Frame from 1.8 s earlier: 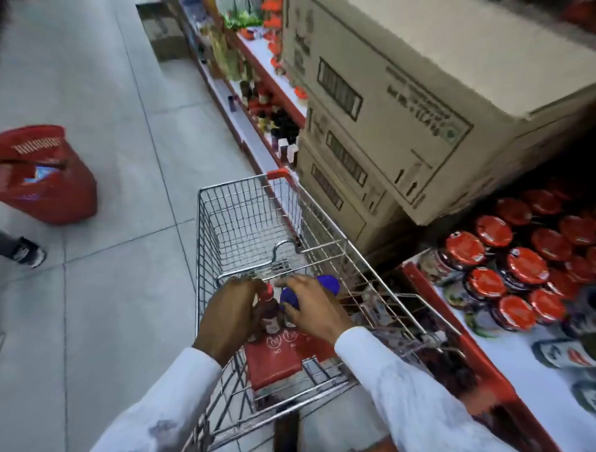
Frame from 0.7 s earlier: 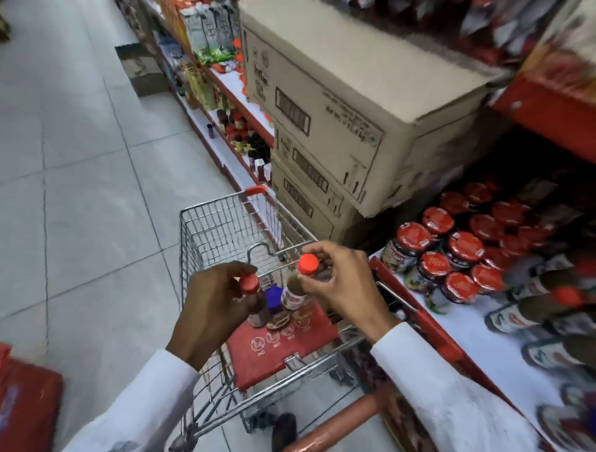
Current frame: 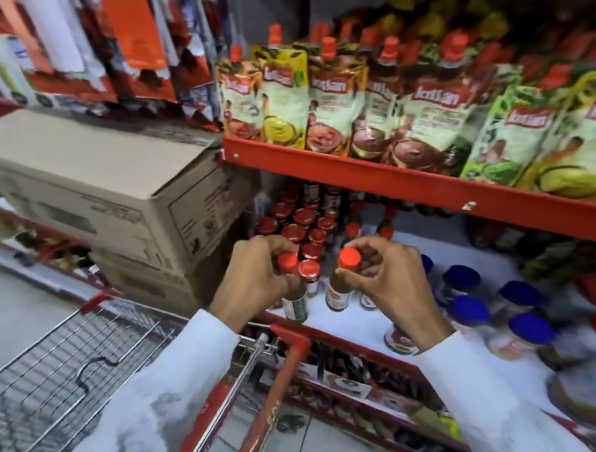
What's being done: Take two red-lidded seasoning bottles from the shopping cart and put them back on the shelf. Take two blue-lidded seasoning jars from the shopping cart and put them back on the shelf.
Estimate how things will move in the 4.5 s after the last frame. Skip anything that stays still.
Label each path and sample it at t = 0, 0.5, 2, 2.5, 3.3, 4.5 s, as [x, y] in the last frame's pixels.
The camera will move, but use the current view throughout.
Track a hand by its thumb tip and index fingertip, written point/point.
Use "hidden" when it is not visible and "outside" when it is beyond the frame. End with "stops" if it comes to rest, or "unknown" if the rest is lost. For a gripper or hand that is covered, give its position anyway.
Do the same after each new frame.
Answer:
red-capped seasoning bottle: [292, 288] [339, 294] stops
red-capped seasoning bottle: [342, 281] [378, 299] [370, 310] stops
blue-lidded jar, dark seasoning: [164, 415] [164, 415] [164, 415] [164, 415] [174, 408] [177, 380]
blue-lidded jar, orange seasoning: [174, 376] [174, 376] [174, 376] [174, 376] [176, 385] [237, 339]
left hand: [297, 284]/[300, 256] [344, 287]/[353, 267] [255, 314]/[251, 276] [122, 418]/[112, 396] [162, 416]/[150, 397] [174, 406]/[174, 362]
right hand: [337, 274]/[342, 253] [380, 292]/[380, 277] [302, 298]/[303, 278] [173, 371]/[166, 354] [184, 379]/[165, 367] [231, 356]/[227, 324]

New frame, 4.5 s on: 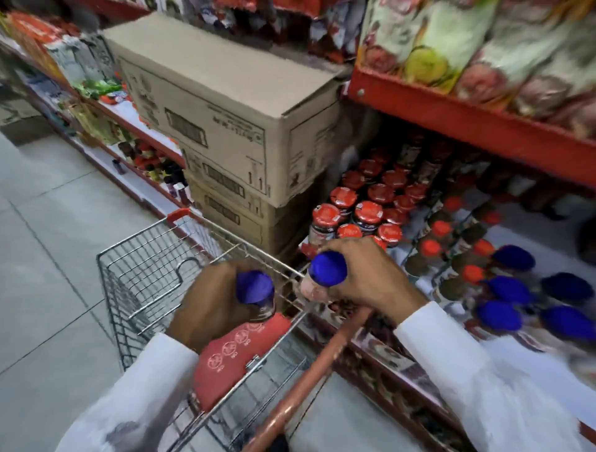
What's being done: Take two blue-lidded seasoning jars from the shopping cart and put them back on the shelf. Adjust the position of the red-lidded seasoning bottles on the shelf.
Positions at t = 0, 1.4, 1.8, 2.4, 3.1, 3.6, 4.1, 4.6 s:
red-capped seasoning bottle: [421, 260] [421, 260] [421, 260] [421, 260] [414, 269] stops
blue-lidded jar, dark seasoning: [256, 295] [568, 368] [582, 372] [567, 365] stops
blue-lidded jar, orange seasoning: [323, 276] outside outside outside stops
left hand: [266, 314]/[267, 278] [579, 372]/[588, 355] outside [451, 299]/[457, 272] [439, 256]/[436, 247] [432, 258]/[436, 247] [435, 264]/[439, 248] [435, 262]/[434, 254]
right hand: [321, 288]/[318, 260] outside outside [525, 326]/[526, 295] [467, 276]/[468, 271] [470, 274]/[473, 267] [469, 275]/[472, 259] [469, 276]/[471, 264]

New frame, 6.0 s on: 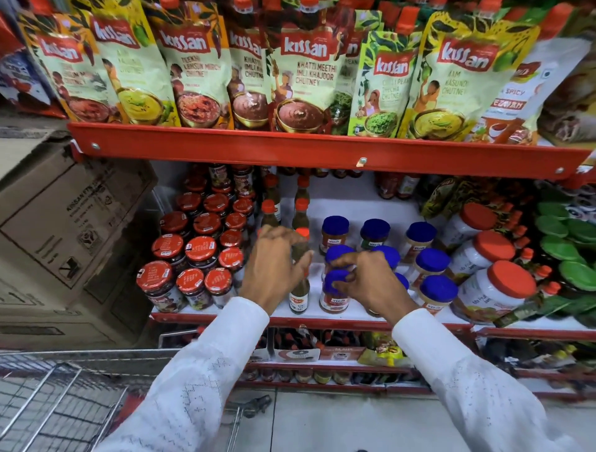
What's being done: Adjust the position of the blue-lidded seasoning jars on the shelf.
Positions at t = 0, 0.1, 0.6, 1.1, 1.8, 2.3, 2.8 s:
left hand: [308, 251]/[303, 240] [330, 255]/[326, 244] [394, 289]/[392, 272] [387, 300]/[391, 274] [379, 300]/[389, 274] [441, 293]/[430, 267] [442, 303]/[440, 279]
right hand: [337, 285]/[332, 262] [359, 285]/[353, 263] [419, 286]/[410, 262] [410, 292]/[396, 281] [408, 296]/[397, 281] [460, 293]/[453, 269] [465, 296]/[451, 274]

